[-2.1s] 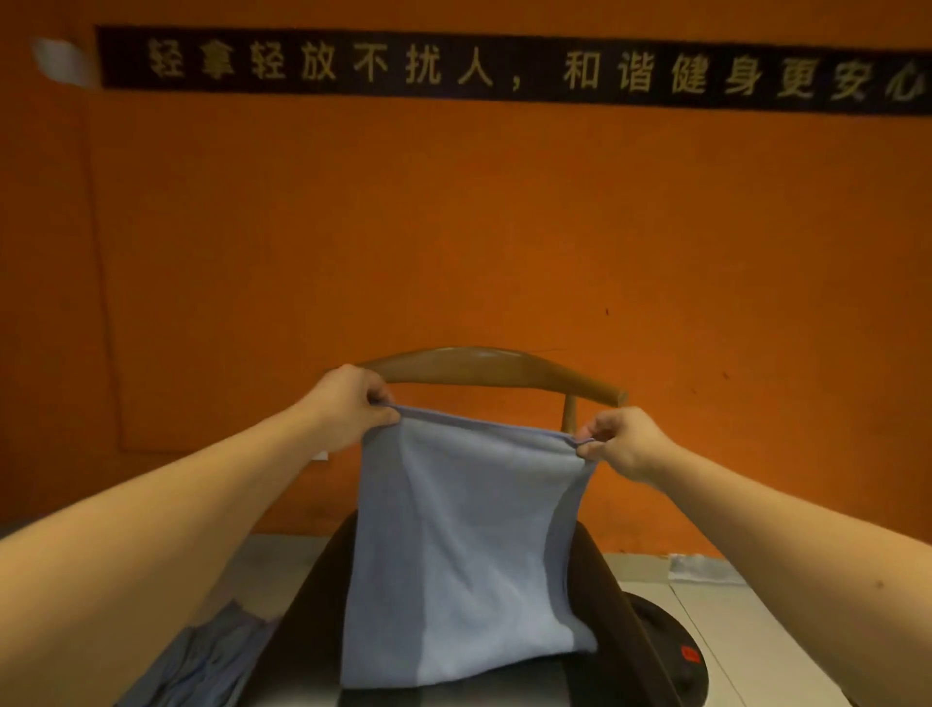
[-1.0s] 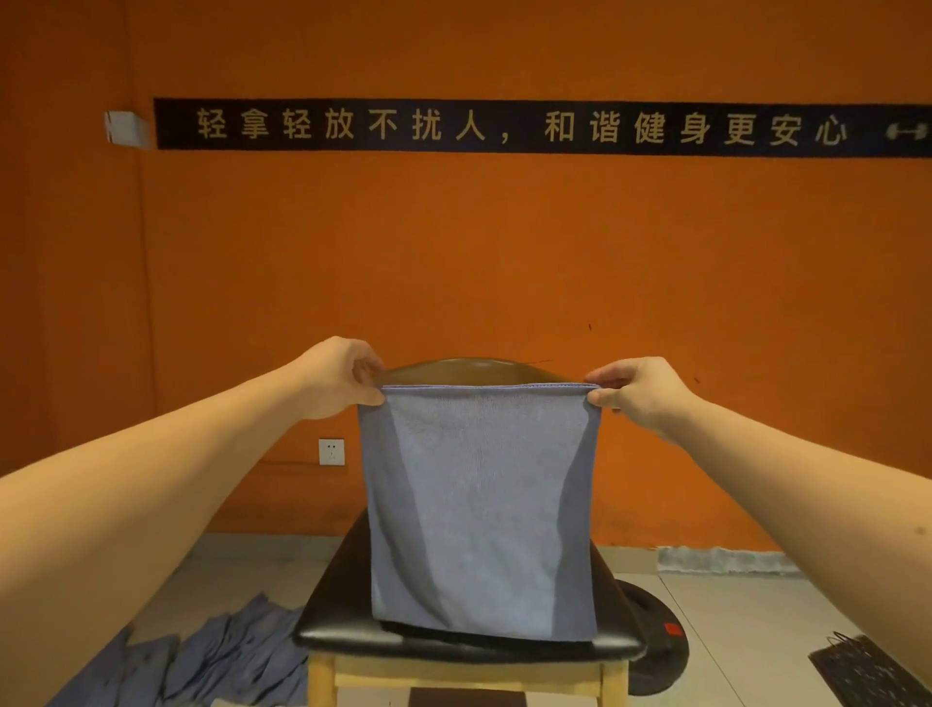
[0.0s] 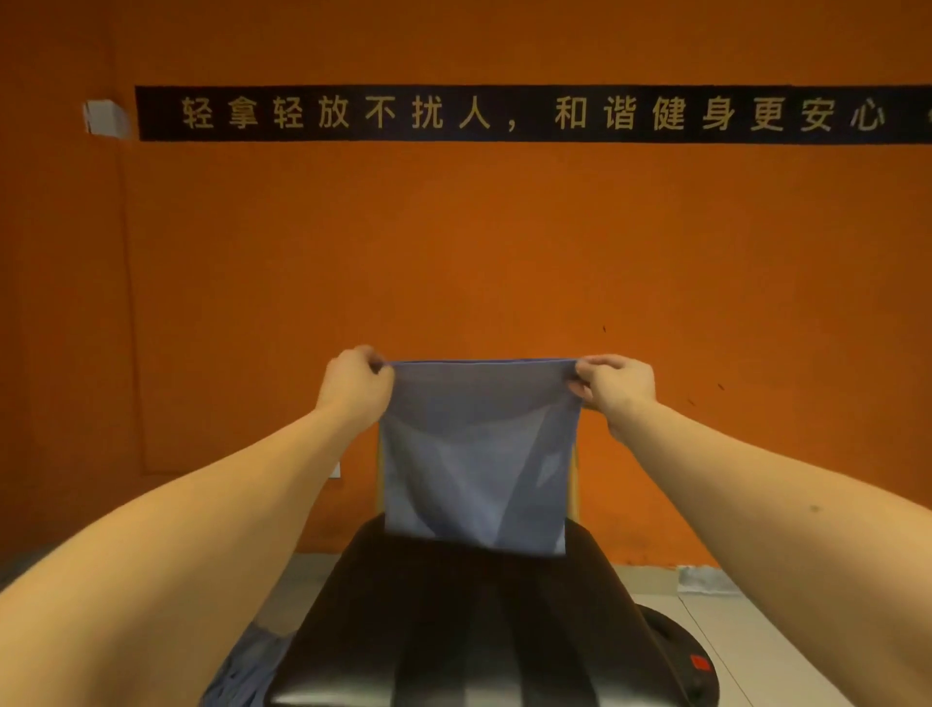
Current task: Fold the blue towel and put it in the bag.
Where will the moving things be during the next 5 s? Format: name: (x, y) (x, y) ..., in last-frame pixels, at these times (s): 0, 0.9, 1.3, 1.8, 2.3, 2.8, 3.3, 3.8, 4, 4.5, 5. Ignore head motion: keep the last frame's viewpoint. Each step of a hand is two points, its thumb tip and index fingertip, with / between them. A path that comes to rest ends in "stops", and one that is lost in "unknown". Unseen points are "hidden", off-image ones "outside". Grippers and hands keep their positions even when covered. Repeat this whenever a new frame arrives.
blue towel: (478, 455) (489, 639) (490, 636) (489, 651) (484, 649) (480, 639) (484, 636) (486, 630) (490, 634) (485, 647) (479, 642)
left hand: (383, 364)/(385, 368) (399, 672)/(368, 686) (426, 541)/(426, 541) (435, 550)/(422, 545) (457, 545)/(447, 532) (450, 563)/(439, 544) outside/(458, 644) (418, 702)/(434, 664) (396, 706)/(416, 680) (368, 693)/(366, 703) (387, 581)/(383, 608)
right hand: (578, 368)/(576, 368) (600, 626)/(599, 637) (571, 522)/(573, 527) (558, 524)/(573, 522) (499, 529)/(515, 520) (525, 552)/(542, 531) outside/(545, 643) outside/(571, 663) outside/(577, 683) (614, 691)/(599, 687) (575, 584)/(581, 609)

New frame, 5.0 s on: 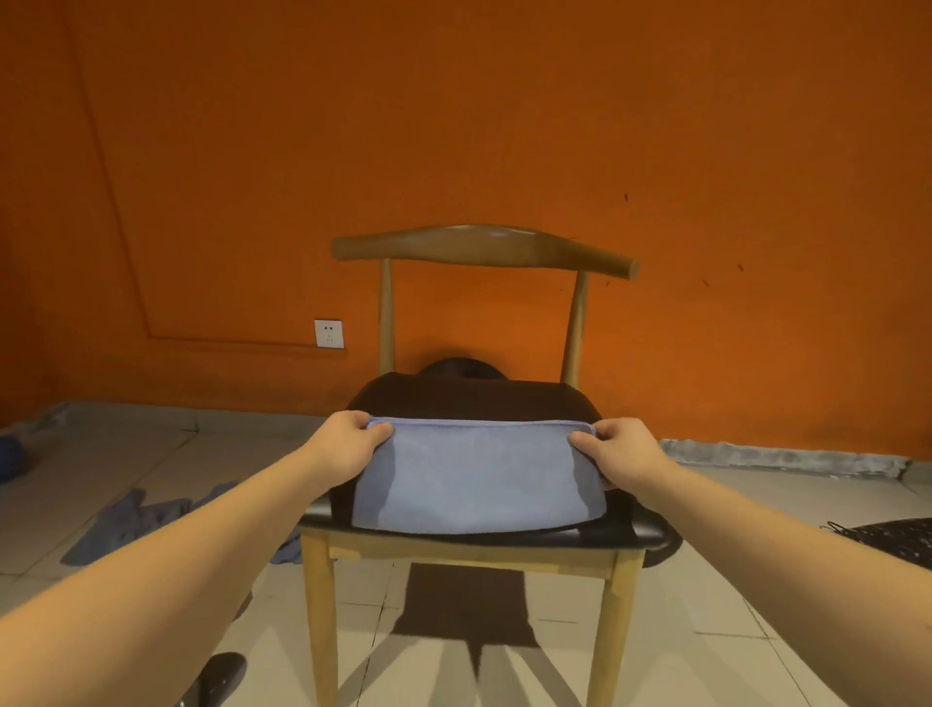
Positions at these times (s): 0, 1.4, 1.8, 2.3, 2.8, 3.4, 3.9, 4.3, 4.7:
blue towel: (478, 474) (471, 452) (469, 455) (472, 458) (499, 467) (510, 489) (503, 478) (493, 472) (492, 454)
left hand: (390, 419)/(387, 443) (468, 458)/(443, 428) (457, 456)/(426, 430) (436, 434)/(415, 410) (501, 572)/(522, 501) (501, 529)/(518, 541) (469, 455)/(475, 478) (461, 440)/(460, 463) (470, 434)/(466, 428)
right hand: (573, 430)/(576, 452) (488, 450)/(503, 428) (508, 424)/(518, 418) (517, 420)/(526, 416) (580, 460)/(590, 469) (606, 515)/(596, 523) (566, 548)/(554, 461) (533, 516)/(539, 465) (542, 423)/(534, 437)

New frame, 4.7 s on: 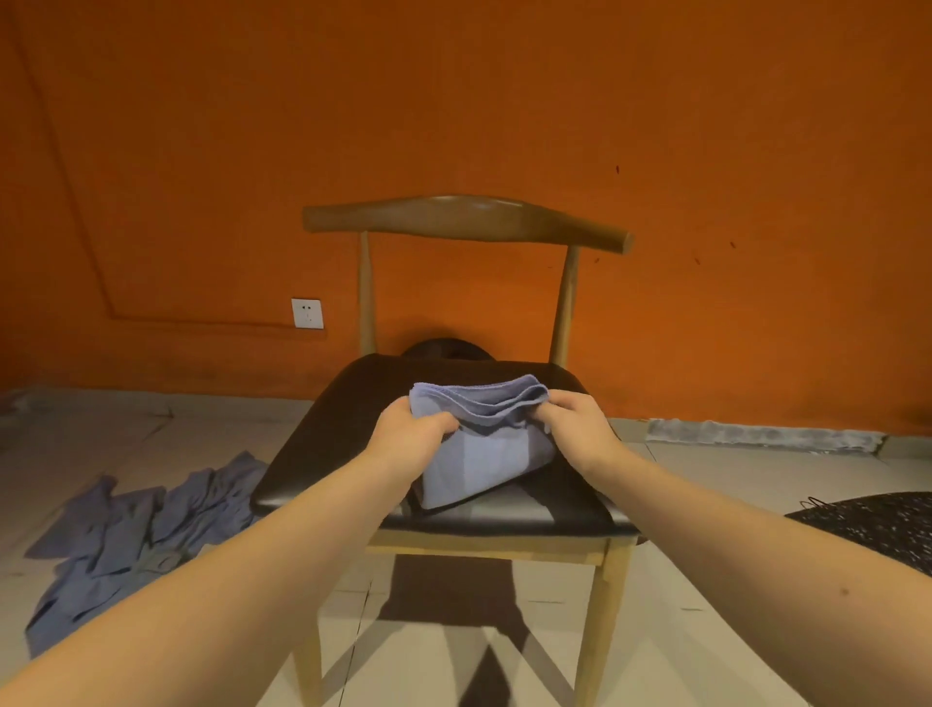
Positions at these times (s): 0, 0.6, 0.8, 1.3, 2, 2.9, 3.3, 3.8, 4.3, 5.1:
blue towel: (479, 439) (462, 444) (461, 444) (457, 451) (458, 472) (22, 619) outside outside outside outside
left hand: (455, 418)/(452, 412) (417, 397)/(404, 411) (418, 403)/(404, 414) (453, 413)/(443, 406) (445, 460)/(420, 460) (23, 555)/outside outside outside outside outside
right hand: (532, 406)/(523, 421) (494, 393)/(502, 404) (498, 399)/(509, 409) (466, 425)/(471, 431) (482, 456)/(520, 445) (18, 579)/(34, 598) outside outside outside outside

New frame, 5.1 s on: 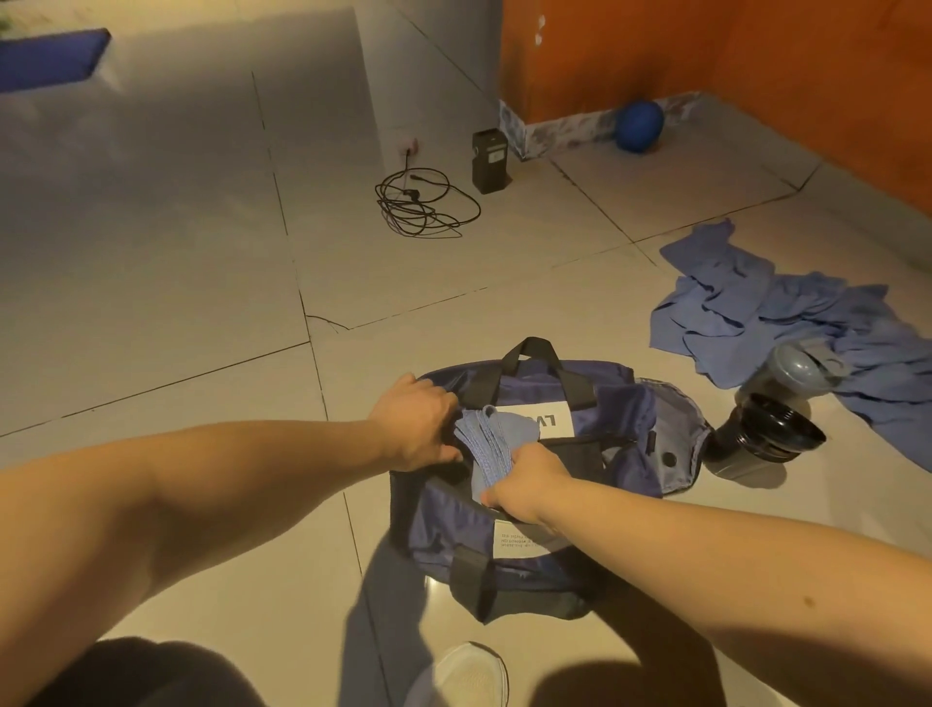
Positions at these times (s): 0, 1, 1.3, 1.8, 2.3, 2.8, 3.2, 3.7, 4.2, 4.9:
blue towel: (495, 445) (494, 461) (483, 452) (476, 450) (494, 439) stops
blue towel: hidden hidden hidden hidden hidden hidden (738, 276) (738, 276) (733, 283) (793, 225)
navy duffel bag: (532, 474) (533, 475) (533, 472) (531, 473) (530, 475) (501, 471) stops
left hand: (466, 446)/(444, 418) (478, 432)/(495, 419) (472, 485)/(430, 479) (439, 488)/(440, 446) (442, 475)/(438, 447) (476, 439)/(480, 424) (650, 340)/(641, 335) (676, 350)/(668, 346) (662, 350)/(655, 338) (750, 189)/(736, 147)
right hand: (484, 496)/(502, 475) (508, 469)/(504, 473) (511, 472)/(499, 453) (492, 464)/(488, 464) (503, 477)/(496, 459) (550, 456)/(542, 458) (726, 331)/(731, 345) (711, 345)/(715, 350) (717, 345)/(715, 338) unknown

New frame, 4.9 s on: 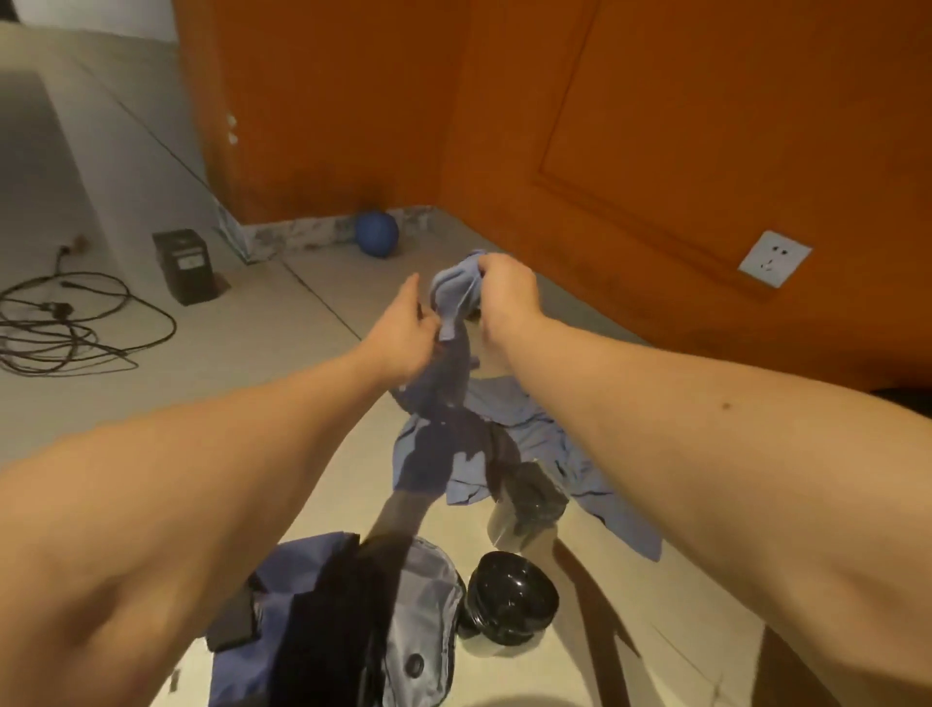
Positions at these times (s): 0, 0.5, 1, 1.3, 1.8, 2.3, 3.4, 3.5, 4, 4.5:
blue towel: (445, 387) (423, 307) hidden hidden hidden hidden outside outside outside hidden
left hand: (435, 317)/(416, 271) outside unknown

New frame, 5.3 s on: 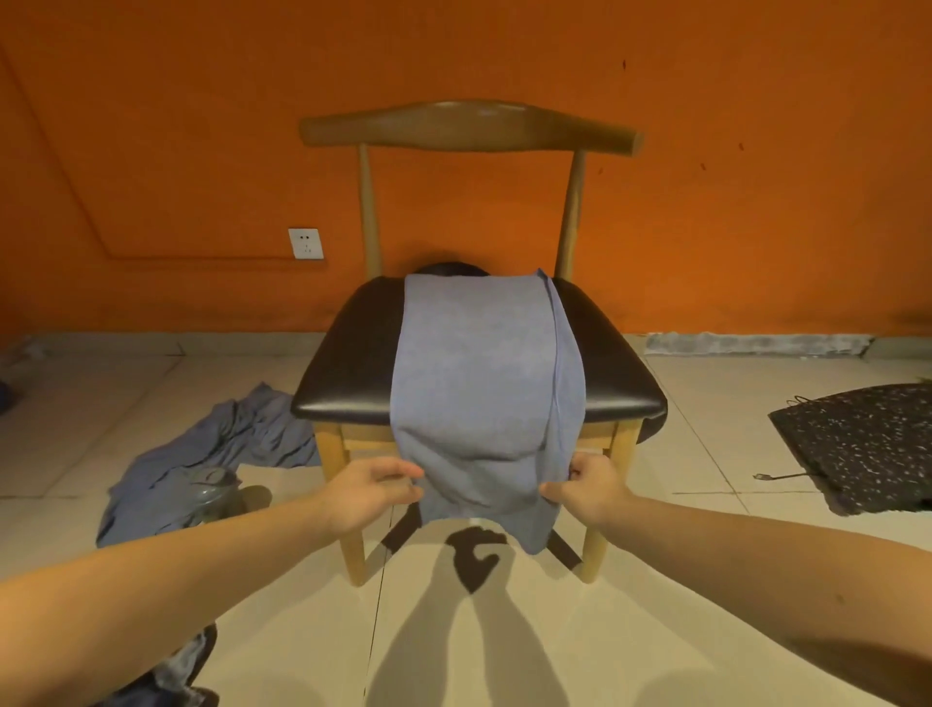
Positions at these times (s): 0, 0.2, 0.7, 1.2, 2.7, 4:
blue towel: (485, 408) (482, 421) (486, 448) (489, 419) (523, 371) (500, 359)
left hand: (420, 491)/(425, 476) (428, 514)/(429, 486) (391, 575)/(397, 549) (393, 495)/(416, 501) (403, 281)/(407, 336) (440, 281)/(433, 285)
right hand: (543, 489)/(546, 483) (556, 534)/(562, 534) (609, 564)/(614, 567) (628, 459)/(593, 436) (628, 337)/(635, 356) (539, 274)/(555, 277)

